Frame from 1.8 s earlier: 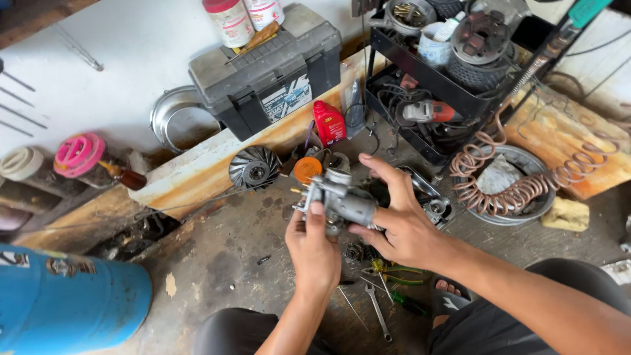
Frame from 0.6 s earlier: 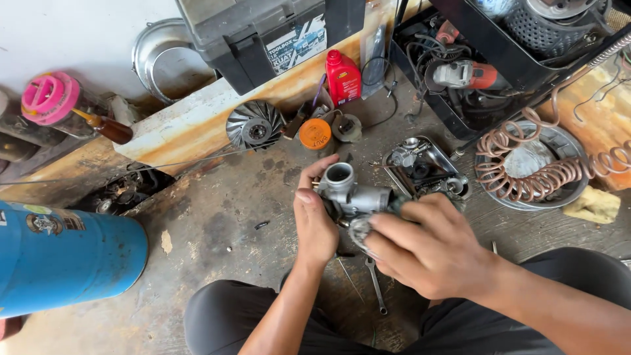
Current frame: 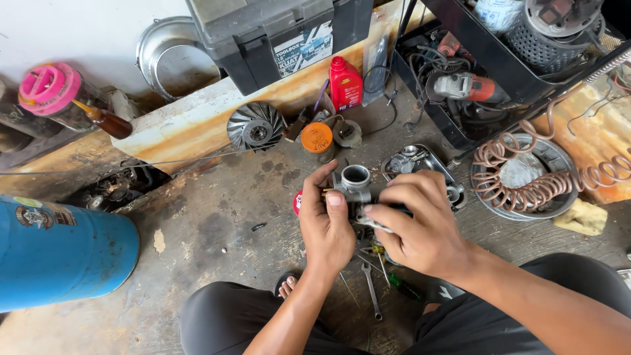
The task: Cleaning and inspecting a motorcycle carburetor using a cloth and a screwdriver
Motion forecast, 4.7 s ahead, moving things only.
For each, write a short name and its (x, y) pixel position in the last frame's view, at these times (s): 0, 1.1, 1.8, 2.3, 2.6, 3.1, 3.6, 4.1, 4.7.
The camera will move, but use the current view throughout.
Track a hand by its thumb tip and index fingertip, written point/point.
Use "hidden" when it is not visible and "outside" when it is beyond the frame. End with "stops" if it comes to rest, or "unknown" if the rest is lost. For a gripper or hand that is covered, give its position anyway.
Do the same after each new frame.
silver metal carburetor body: (355, 194) (350, 199) (343, 209) (345, 211) (342, 204) (341, 200) (349, 200) (347, 200) (356, 206)
dirty patterned cloth rag: (375, 222) (369, 251) (399, 256) (387, 252) (372, 234) (366, 245) (364, 252) (359, 249) (372, 259)
left hand: (333, 192)/(337, 164) (319, 199)/(321, 169) (288, 212)/(316, 165) (295, 227)/(315, 172) (303, 217)/(314, 172) (307, 203)/(312, 172) (321, 200)/(319, 171) (316, 195)/(315, 172) (343, 213)/(329, 177)
right hand: (376, 211)/(363, 210) (365, 225)/(355, 227) (439, 226)/(436, 219) (393, 253)/(403, 251) (369, 243)/(358, 239) (365, 219)/(359, 223) (367, 221)/(354, 220) (372, 225)/(348, 223) (366, 233)/(358, 229)

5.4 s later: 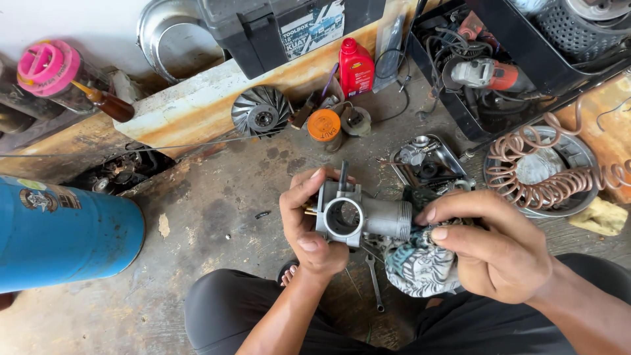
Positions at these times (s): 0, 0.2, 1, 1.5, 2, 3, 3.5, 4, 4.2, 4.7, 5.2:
silver metal carburetor body: (357, 215) (356, 211) (377, 238) (371, 232) (371, 227) (363, 220) (361, 210) (360, 205) (359, 204) (358, 204) (370, 217)
dirty patterned cloth rag: (422, 262) (428, 255) (419, 216) (412, 227) (410, 222) (428, 241) (401, 225) (398, 221) (395, 225) (393, 238) (417, 232)
left hand: (309, 244)/(324, 177) (304, 233)/(323, 172) (354, 180)/(389, 200) (350, 181)/(383, 200) (336, 185)/(375, 186) (315, 191)/(351, 176) (321, 184)/(355, 173) (327, 186)/(354, 174) (331, 185)/(352, 184) (327, 182)/(363, 174) (323, 184)/(364, 170)
right hand: (447, 235)/(440, 234) (447, 236)/(444, 223) (407, 238)/(391, 244) (392, 256)/(398, 221) (411, 238)/(383, 233) (434, 223)/(417, 214) (405, 230)/(393, 218) (383, 217)/(385, 205) (378, 213)/(378, 207) (389, 214)/(382, 211) (407, 214)/(406, 197)

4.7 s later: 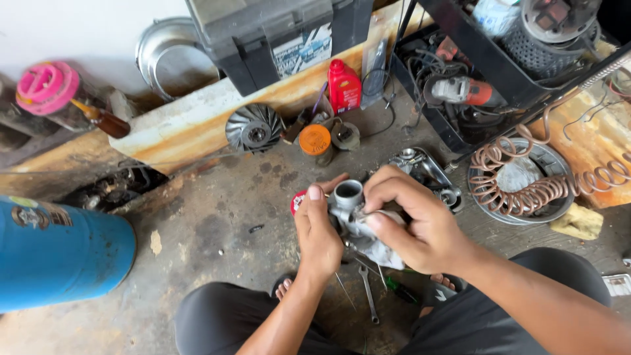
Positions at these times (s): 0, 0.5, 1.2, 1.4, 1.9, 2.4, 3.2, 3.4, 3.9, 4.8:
silver metal carburetor body: (345, 209) (356, 221) (351, 207) (353, 207) (360, 192) (362, 191) (358, 192) (360, 198) (365, 203) (361, 196)
dirty patterned cloth rag: (377, 238) (399, 232) (394, 220) (395, 220) (419, 209) (401, 217) (394, 209) (396, 221) (407, 234) (443, 196)
left hand: (315, 188)/(349, 181) (311, 191)/(349, 176) (315, 190)/(339, 183) (305, 188)/(338, 178) (322, 189)/(338, 173) (326, 191)/(341, 179) (363, 222)/(349, 181) (353, 219)/(350, 180) (358, 228)/(354, 185) (350, 220)/(347, 181)
right hand: (372, 216)/(366, 213) (389, 215)/(388, 199) (374, 220)/(371, 204) (389, 190)/(386, 177) (449, 180)/(475, 171) (388, 203)/(388, 191) (378, 201)/(391, 190) (394, 197)/(410, 184) (407, 202)/(415, 187) (473, 132)/(473, 126)

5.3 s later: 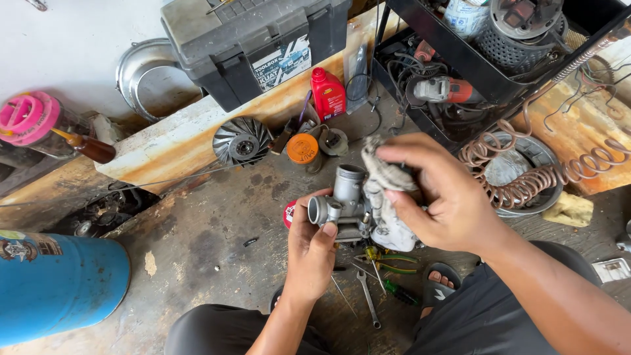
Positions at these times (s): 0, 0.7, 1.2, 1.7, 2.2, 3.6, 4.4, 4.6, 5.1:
silver metal carburetor body: (342, 207) (339, 218) (347, 222) (349, 220) (327, 203) (331, 210) (338, 209) (338, 215) (339, 222)
dirty patterned cloth rag: (389, 202) (381, 225) (388, 221) (397, 216) (396, 192) (383, 225) (362, 225) (376, 219) (394, 228)
left hand: (332, 226)/(331, 195) (335, 231)/(337, 201) (330, 236)/(341, 201) (331, 228)/(336, 192) (286, 198)/(326, 186) (299, 204)/(333, 198) (315, 206)/(342, 202) (318, 203)/(354, 208) (311, 204)/(353, 223)
right hand: (390, 196)/(381, 154) (372, 191)/(352, 182) (379, 200)/(358, 172) (391, 175)/(374, 153) (407, 189)/(418, 133) (377, 198)/(362, 196) (373, 216)/(349, 193) (379, 200)/(361, 180) (395, 214)/(402, 197)

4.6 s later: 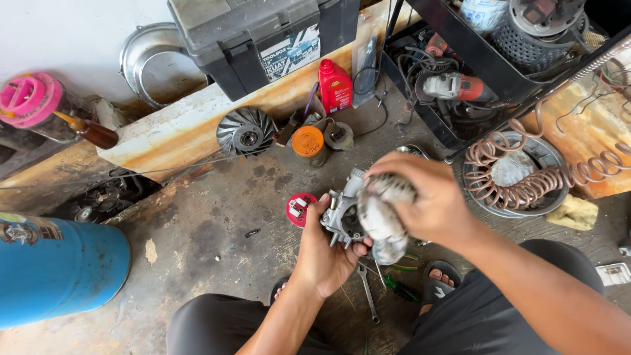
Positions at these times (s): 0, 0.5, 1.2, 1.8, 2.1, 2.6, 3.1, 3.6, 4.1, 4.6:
silver metal carburetor body: (345, 210) (346, 217) (340, 209) (330, 202) (327, 202) (325, 203) (327, 199) stops
dirty patterned cloth rag: (385, 215) (404, 225) (423, 198) (364, 225) (359, 226) (346, 230) (353, 220) (354, 213) (344, 222) (346, 220)
left hand: (325, 197)/(361, 204) (318, 198)/(360, 219) (315, 199)/(351, 197) (316, 201)/(327, 172) (304, 191)/(337, 180) (298, 191)/(334, 187) (300, 188)/(340, 187) (303, 187)/(340, 182) (290, 183)/(334, 185) (296, 187)/(334, 188)
right hand: (388, 196)/(371, 175) (406, 210)/(413, 194) (356, 241)/(348, 228) (349, 227)/(348, 213) (348, 237)/(335, 219) (342, 238)/(329, 221) (343, 226)/(333, 215) (345, 221)/(339, 207) (330, 227)/(321, 215) (330, 219)/(326, 216)

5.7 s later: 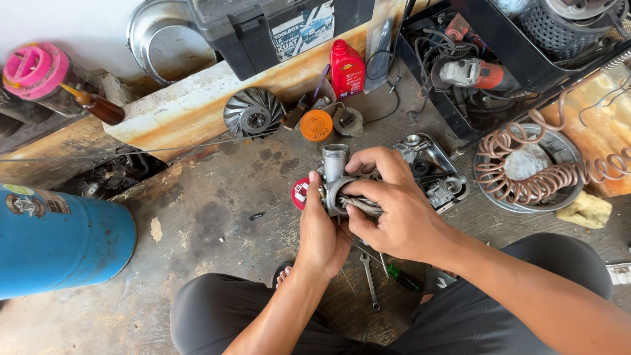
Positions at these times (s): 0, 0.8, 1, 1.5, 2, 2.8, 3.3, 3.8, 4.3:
silver metal carburetor body: (336, 183) (330, 184) (330, 181) (328, 181) (327, 180) (323, 199) (328, 198) (329, 183) (325, 183)
dirty patterned cloth rag: (362, 205) (351, 205) (361, 203) (353, 205) (346, 205) (372, 240) (357, 233) (350, 206) (341, 203)
left hand: (312, 172)/(342, 182) (302, 172)/(337, 177) (302, 173)/(335, 174) (305, 175)/(329, 176) (301, 170)/(335, 173) (306, 176)/(354, 173) (305, 177)/(351, 171) (302, 173)/(339, 172) (299, 174)/(335, 170)
right hand: (349, 206)/(345, 198) (351, 207)/(340, 212) (348, 202)/(343, 198) (342, 198)/(337, 199) (339, 202)/(331, 200) (386, 237)/(374, 226) (356, 235)/(350, 225) (337, 215)/(326, 205) (334, 216)/(322, 207)

